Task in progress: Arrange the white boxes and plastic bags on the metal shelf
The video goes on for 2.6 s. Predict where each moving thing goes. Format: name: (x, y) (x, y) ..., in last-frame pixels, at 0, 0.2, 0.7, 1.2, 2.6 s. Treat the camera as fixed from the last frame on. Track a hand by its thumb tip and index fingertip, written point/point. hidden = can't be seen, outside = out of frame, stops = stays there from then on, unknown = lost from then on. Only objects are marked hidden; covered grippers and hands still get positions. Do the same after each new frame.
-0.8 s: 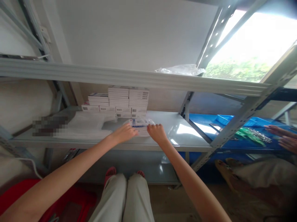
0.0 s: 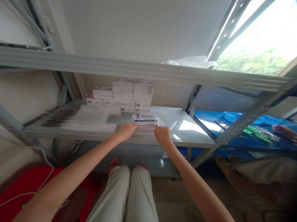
left hand: (133, 128)/(136, 129) (134, 127)/(136, 128) (131, 120)/(133, 118) (133, 114)/(134, 120) (131, 126)/(134, 123)
right hand: (157, 129)/(157, 130) (161, 126)/(161, 126) (157, 117)/(155, 121) (155, 119)/(153, 121) (158, 129)/(157, 126)

